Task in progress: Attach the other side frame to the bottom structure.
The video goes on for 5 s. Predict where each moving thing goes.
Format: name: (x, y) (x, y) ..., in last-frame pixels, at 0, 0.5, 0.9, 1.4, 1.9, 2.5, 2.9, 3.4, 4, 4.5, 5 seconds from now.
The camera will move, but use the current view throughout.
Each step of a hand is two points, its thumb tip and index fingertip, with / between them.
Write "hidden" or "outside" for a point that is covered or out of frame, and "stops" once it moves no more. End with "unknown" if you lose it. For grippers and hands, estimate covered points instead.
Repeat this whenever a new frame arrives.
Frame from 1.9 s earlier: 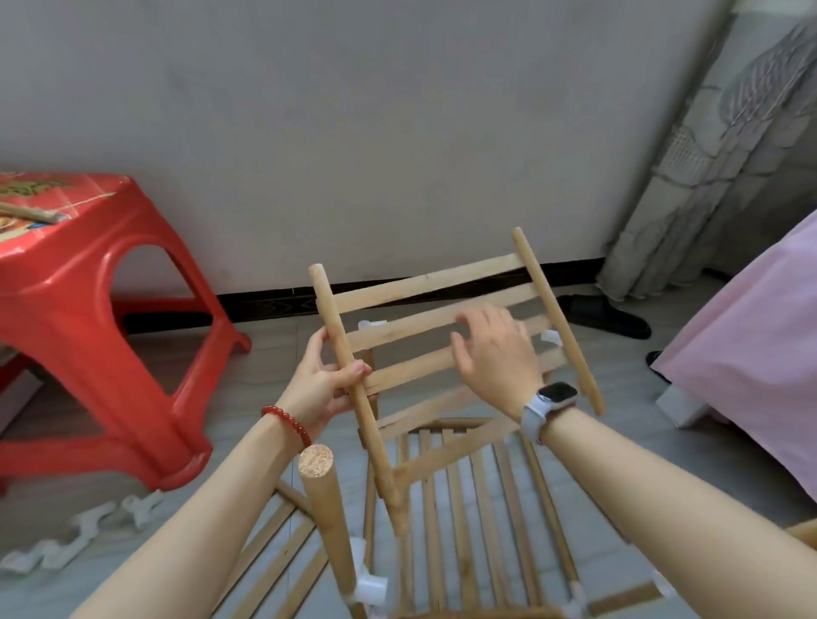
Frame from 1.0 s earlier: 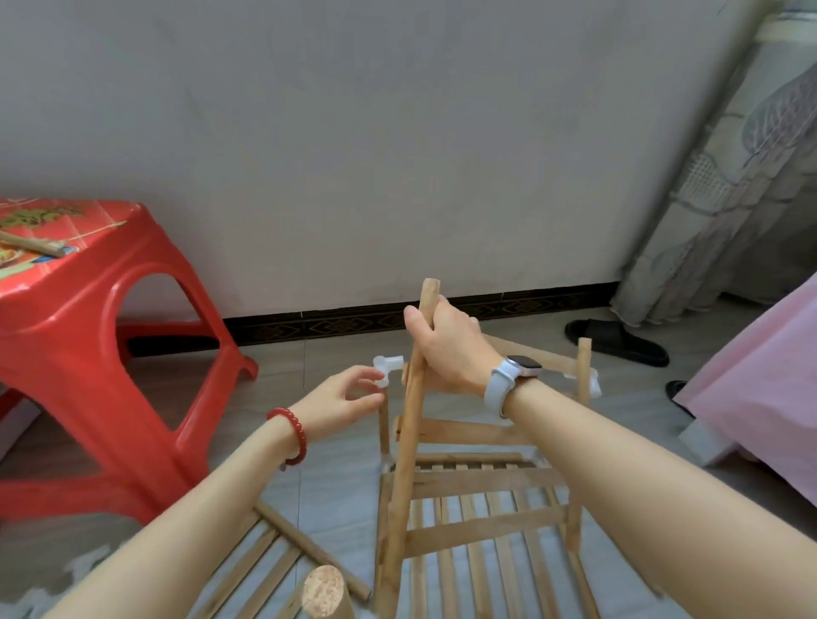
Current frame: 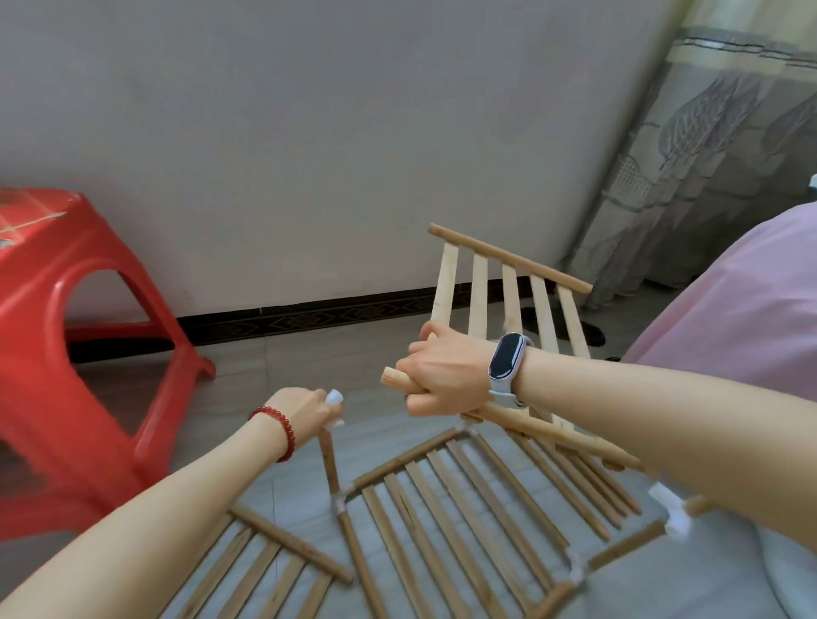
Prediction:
light wooden slatted panel: (513, 329) (492, 322) (516, 316) (533, 305) (550, 315) (546, 369) (605, 435) (558, 464) (549, 438) (498, 411) (447, 407)
wooden rack base with posts and white connectors: (453, 523) (451, 577) (456, 588) (498, 578) (503, 556) (494, 573) (499, 580) (500, 584) (497, 562) (441, 559) (428, 541)
left hand: (327, 417)/(333, 401) (318, 548)/(311, 524) outside (407, 529)/(413, 540) (382, 508)/(390, 521) outside (426, 588)/(427, 547) (441, 587)/(407, 561) (390, 577)/(401, 585) (324, 585)/(330, 580) (317, 575)/(312, 569)
right hand: (402, 390)/(427, 384) (423, 453)/(430, 426) (449, 476)/(445, 441) (474, 467)/(479, 439) (471, 462)/(473, 434) (463, 514)/(466, 484) (498, 552)/(505, 524) (471, 586)/(476, 559) (480, 557)/(495, 542) (440, 537)/(453, 520) (410, 543)/(415, 526)

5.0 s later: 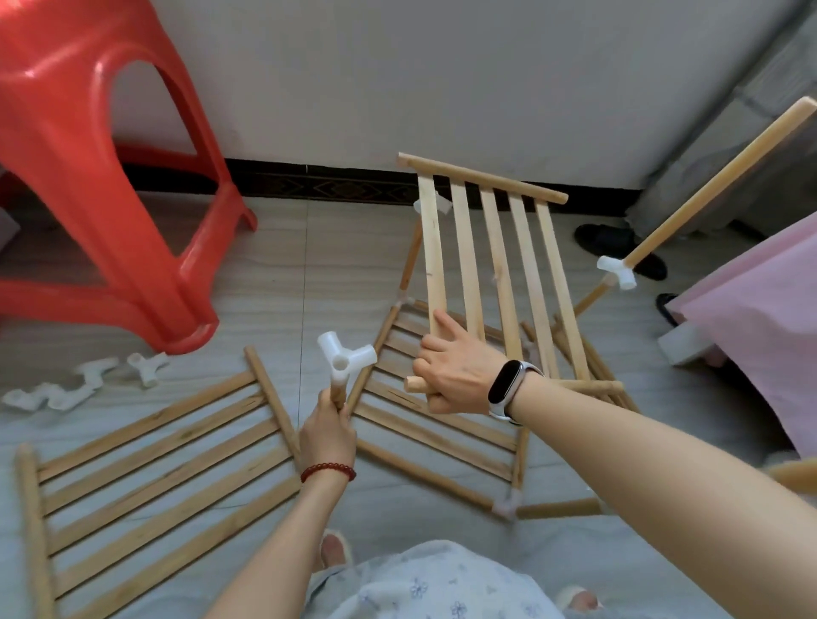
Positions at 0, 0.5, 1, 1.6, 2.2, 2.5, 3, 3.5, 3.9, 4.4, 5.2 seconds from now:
light wooden slatted panel: (500, 274) (599, 258) (617, 255) (582, 292) (577, 278) (572, 284) (569, 291) (566, 289) (570, 293) (580, 292) (566, 293)
wooden rack base with posts and white connectors: (444, 406) (496, 378) (520, 370) (515, 373) (517, 365) (519, 367) (522, 363) (534, 376) (547, 393) (554, 392) (561, 374)
left hand: (342, 402)/(338, 398) (409, 375)/(412, 354) (438, 344)/(440, 331) (412, 371)/(430, 368) (447, 375)/(443, 354) (456, 356)/(457, 347) (455, 359)/(451, 346) (458, 361)/(460, 358) (455, 351)/(457, 351) (606, 396)/(631, 368) (635, 427)/(655, 417)
right hand: (435, 393)/(443, 378) (508, 378)/(519, 364) (503, 396)/(515, 379) (461, 379)/(466, 362) (451, 367)/(458, 347) (459, 358)/(457, 351) (487, 383)/(485, 331) (646, 400)/(633, 359) (664, 473)/(675, 486) (674, 420)/(661, 435) (697, 428)/(699, 438)

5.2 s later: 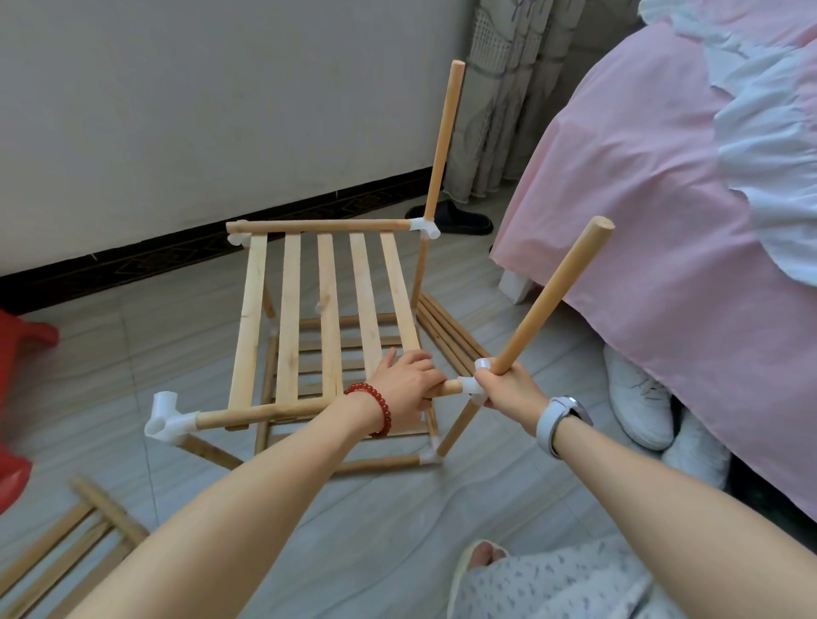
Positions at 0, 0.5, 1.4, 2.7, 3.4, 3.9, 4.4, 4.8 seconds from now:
light wooden slatted panel: (328, 304) (324, 306) (339, 309) (351, 314) (348, 351) (357, 373) stops
wooden rack base with posts and white connectors: (355, 376) (347, 380) (355, 394) (357, 401) (345, 446) (340, 473) (329, 488) (321, 485)
left hand: (427, 396)/(447, 377) (418, 399)/(433, 386) (269, 356)/(259, 336) (261, 401)/(262, 410) (217, 406)/(183, 349) (217, 488)/(179, 449) (232, 543)/(205, 495) (193, 515)/(194, 502)
right hand: (476, 373)/(480, 381) (468, 381)/(476, 388) (478, 343)/(474, 364) (468, 360)/(482, 343) (456, 387)/(474, 349) (348, 387)/(337, 365) (237, 480)/(237, 450) (225, 467)/(229, 446)

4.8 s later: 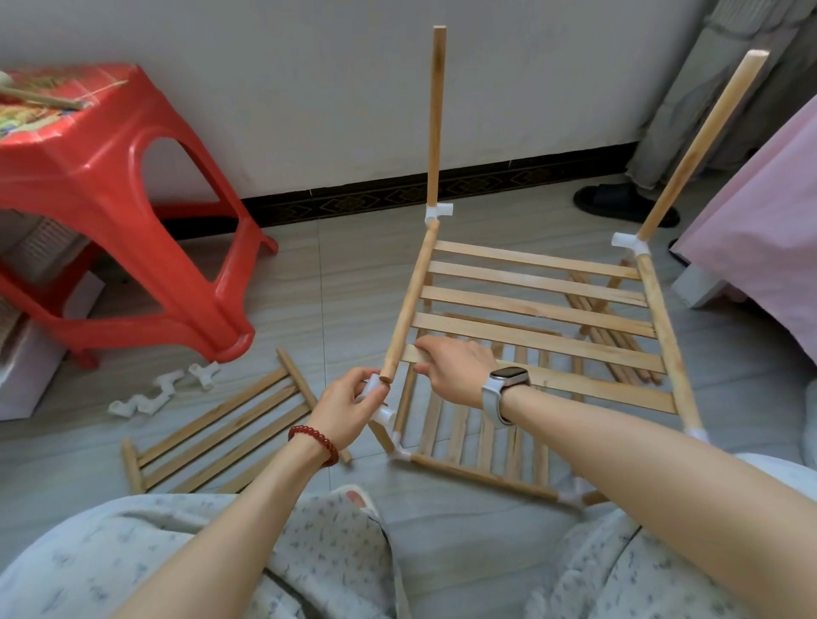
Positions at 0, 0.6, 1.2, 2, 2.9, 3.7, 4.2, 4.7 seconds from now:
light wooden slatted panel: (536, 313) (536, 312) (533, 316) (513, 323) (486, 291) stops
wooden rack base with posts and white connectors: (483, 396) (486, 397) (484, 396) (499, 399) (475, 364) (470, 363) (469, 361) (477, 368)
left hand: (386, 382)/(386, 375) (386, 379)/(393, 366) (372, 359)/(388, 375) (358, 343)/(339, 336) (369, 360)/(371, 382) (361, 357)/(365, 383) (368, 362)/(362, 383) (370, 371)/(360, 342)
right hand: (411, 357)/(413, 345) (409, 356)/(411, 347) (408, 358)/(409, 363) (446, 415)/(432, 416) (397, 395)/(401, 369) (403, 383)/(392, 371) (401, 390)/(394, 376) (664, 324)/(639, 321)

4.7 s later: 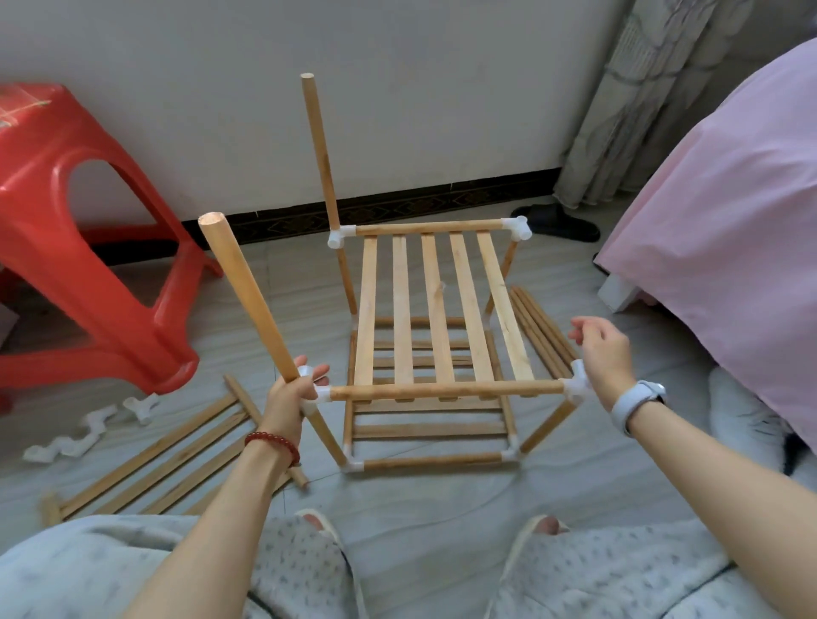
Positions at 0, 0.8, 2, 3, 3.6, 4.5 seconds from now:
light wooden slatted panel: (435, 300) (442, 302) (434, 296) (396, 299) stops
wooden rack base with posts and white connectors: (428, 376) (431, 379) (428, 375) (408, 382) (392, 385) (391, 387)
left hand: (323, 386)/(313, 359) (336, 369)/(343, 369) (286, 345)/(287, 343) (313, 372)/(281, 341) (291, 360)/(296, 378) (286, 363)/(291, 388)
right hand: (586, 326)/(567, 325) (570, 354)/(551, 353) (546, 359)/(524, 380) (533, 320)/(518, 320) (511, 327)/(518, 340) (514, 327)/(524, 343)

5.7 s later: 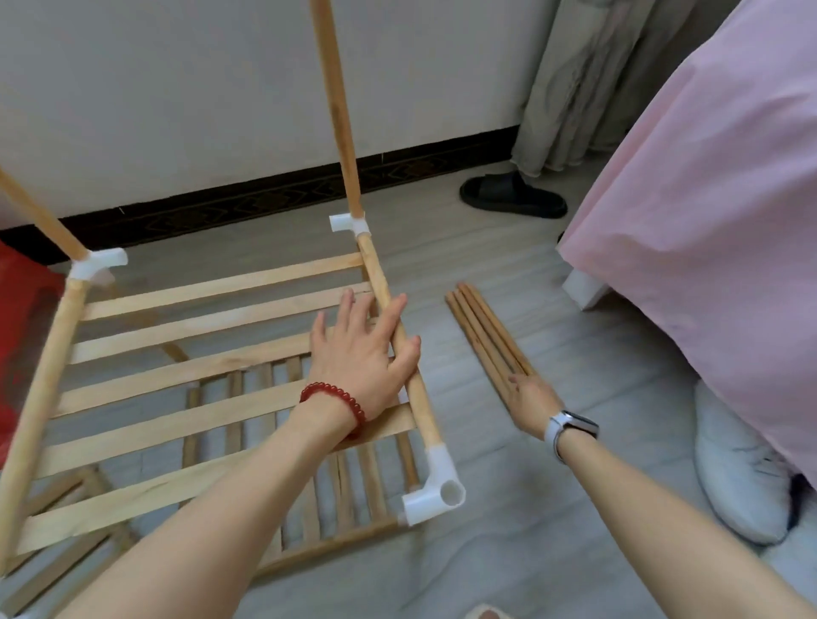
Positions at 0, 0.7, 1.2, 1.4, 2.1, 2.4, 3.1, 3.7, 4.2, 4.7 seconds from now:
light wooden slatted panel: (211, 365) (211, 365) (211, 365) (211, 365) (211, 365) (228, 357) (231, 357) (230, 352) (228, 349) (234, 342)
wooden rack base with posts and white connectors: (300, 447) (300, 447) (300, 447) (300, 447) (291, 441) (294, 436) (289, 439) (293, 437) (297, 435) (297, 423)
wooden dowel rod: (488, 357) (469, 358) (470, 332) (478, 245) (349, 507) (330, 509) (295, 523) (301, 540) (299, 498) (278, 504)
left hand: (412, 334)/(404, 291) (416, 299)/(406, 271) (411, 312)/(398, 279) (350, 340)/(350, 305) (33, 563)/(82, 558) (41, 541)/(95, 540) (48, 497)/(86, 542) (55, 487)/(83, 537) (81, 488)/(108, 546) (55, 476)/(116, 490)
right hand: (515, 388)/(513, 376) (484, 398)/(488, 384) (481, 362)/(484, 369) (492, 295)/(489, 292) (228, 548)/(251, 542) (209, 557)/(236, 525) (186, 562)/(200, 529) (191, 573)/(217, 569) (192, 543)/(218, 530) (171, 558)/(221, 537)

